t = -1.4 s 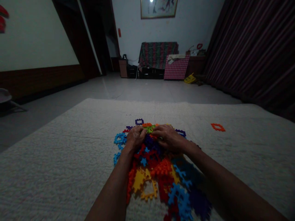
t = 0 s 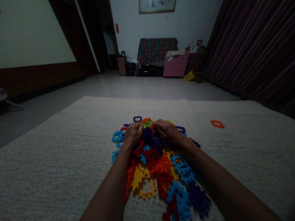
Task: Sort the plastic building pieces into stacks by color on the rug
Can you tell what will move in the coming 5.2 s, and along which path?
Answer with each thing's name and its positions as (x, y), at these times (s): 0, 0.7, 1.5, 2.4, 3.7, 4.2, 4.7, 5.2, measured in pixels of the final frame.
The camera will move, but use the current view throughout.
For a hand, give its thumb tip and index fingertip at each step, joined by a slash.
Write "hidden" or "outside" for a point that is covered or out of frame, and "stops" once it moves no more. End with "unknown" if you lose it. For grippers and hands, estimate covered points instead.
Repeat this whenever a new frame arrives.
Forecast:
orange square frame piece: hidden (201, 139) (203, 140) (204, 139) (220, 122) (218, 122) stops
left hand: (141, 125)/(144, 128) (162, 134)/(164, 137) (194, 175)/(194, 164) (208, 183)/(206, 183) (199, 168)/(202, 171) (201, 169)/(202, 172) (200, 169)/(200, 171) (201, 166)/(205, 164)
right hand: (156, 128)/(151, 127) (206, 134)/(199, 131) (202, 142)/(203, 131) (202, 141)/(202, 131) (218, 122)/(227, 117) (214, 123)/(222, 118) (213, 124)/(221, 120) (214, 121)/(214, 114)

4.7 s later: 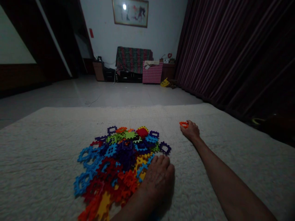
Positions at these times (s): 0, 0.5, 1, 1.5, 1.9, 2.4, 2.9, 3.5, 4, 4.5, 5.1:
solid orange square piece: hidden hidden hidden hidden hidden hidden (130, 131) (121, 123) (118, 127) (116, 125) (134, 119)
orange cut-out piece: (121, 130) (121, 130) (121, 130) (121, 130) (121, 130) (121, 130) (121, 130) (121, 130) hidden hidden (132, 122)
left hand: (170, 172)/(171, 173) (170, 169)/(174, 166) (98, 129)/(100, 124) (99, 139)/(104, 138) (111, 139)/(115, 136) (111, 139)/(115, 137) (110, 138)/(116, 136) (109, 135)/(113, 132) stops
right hand: (181, 126)/(187, 121) (181, 123)/(180, 117) (159, 130)/(158, 128) (167, 129)/(166, 129) (161, 146)/(159, 141) (135, 127)/(132, 127) (134, 132)/(133, 131) (123, 125)/(122, 121) (113, 128)/(123, 122) (115, 129)/(118, 124) (131, 118)/(135, 114)

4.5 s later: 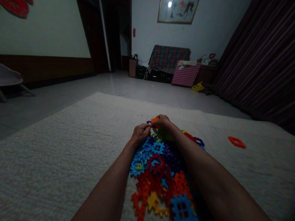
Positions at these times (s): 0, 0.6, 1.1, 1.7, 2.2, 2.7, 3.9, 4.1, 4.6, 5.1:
solid orange square piece: (155, 120) (181, 120) (238, 162) (235, 160) (235, 160) (232, 158) (264, 168) stops
orange cut-out piece: hidden (177, 122) hidden hidden hidden hidden (242, 159) stops
small orange toothed piece: hidden hidden hidden (178, 143) (178, 143) (178, 143) (183, 145) (188, 144) hidden hidden
left hand: (149, 128)/(153, 127) (150, 127)/(153, 127) (187, 146)/(189, 140) (188, 155)/(192, 147) (190, 161)/(190, 154) (166, 150)/(167, 143) (170, 146)/(174, 140) (176, 145)/(180, 141) (177, 151)/(182, 141) (180, 154)/(183, 140)
right hand: (153, 124)/(155, 120) (177, 118)/(179, 115) (223, 158)/(233, 150) (227, 162)/(224, 155) (228, 162)/(223, 155) (227, 162)/(221, 155) (207, 163)/(203, 155) (204, 163)/(199, 156) (204, 163)/(199, 158) (204, 163)/(199, 159)

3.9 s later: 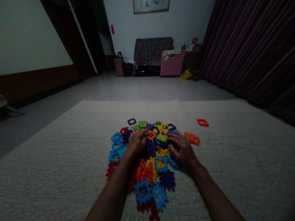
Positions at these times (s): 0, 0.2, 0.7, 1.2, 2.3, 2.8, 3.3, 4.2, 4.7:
small orange toothed piece: (151, 134) (151, 133) hidden hidden (160, 140) (187, 131) (188, 136) stops
left hand: (144, 137)/(148, 132) (148, 135)/(151, 131) (149, 140)/(154, 131) (151, 141)/(154, 130) (157, 144)/(161, 129) (152, 136)/(155, 126) (161, 149)/(165, 141) (146, 140)/(151, 133) (149, 145)/(151, 141)
right hand: (170, 144)/(168, 139) (169, 145)/(165, 140) (168, 144)/(165, 142) (168, 145)/(164, 143) (163, 146)/(161, 138) (184, 138)/(184, 132) (189, 140)/(187, 134) (187, 138)/(182, 132) (169, 144)/(164, 142)

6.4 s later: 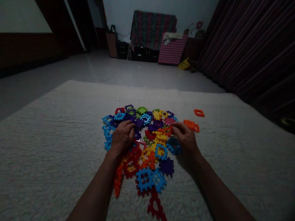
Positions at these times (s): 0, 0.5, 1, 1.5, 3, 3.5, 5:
orange triangle piece: (166, 131) (193, 132) (192, 127) hidden (196, 132) stops
orange triangle piece: (149, 161) (149, 161) (149, 161) (149, 161) (153, 158) (189, 135) (191, 137)
left hand: (132, 128)/(135, 126) (133, 128)/(135, 126) (133, 126)/(136, 125) (139, 124)/(141, 122) (140, 124)/(141, 121) stops
right hand: (173, 128)/(172, 125) (194, 131)/(194, 125) (190, 129)/(188, 125) (189, 127)/(186, 124) (165, 155)/(157, 152) (196, 131)/(190, 130) (185, 124)/(187, 116)

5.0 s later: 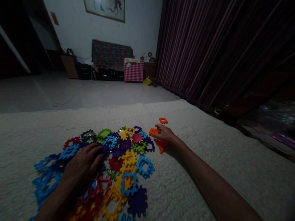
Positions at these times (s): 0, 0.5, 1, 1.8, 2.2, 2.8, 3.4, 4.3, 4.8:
solid orange square piece: hidden hidden (170, 128) (166, 117) (163, 118) stops
orange triangle piece: (160, 142) (160, 142) (160, 142) (160, 142) (160, 142) (160, 142) (162, 144) (166, 145) (166, 145)
left hand: (102, 155)/(104, 149) (102, 155)/(103, 150) (101, 156)/(103, 150) (102, 155)/(103, 150) (102, 155)/(103, 149) (103, 155)/(103, 149) (103, 159)/(104, 153) (109, 157)/(110, 151) (109, 157)/(110, 151)

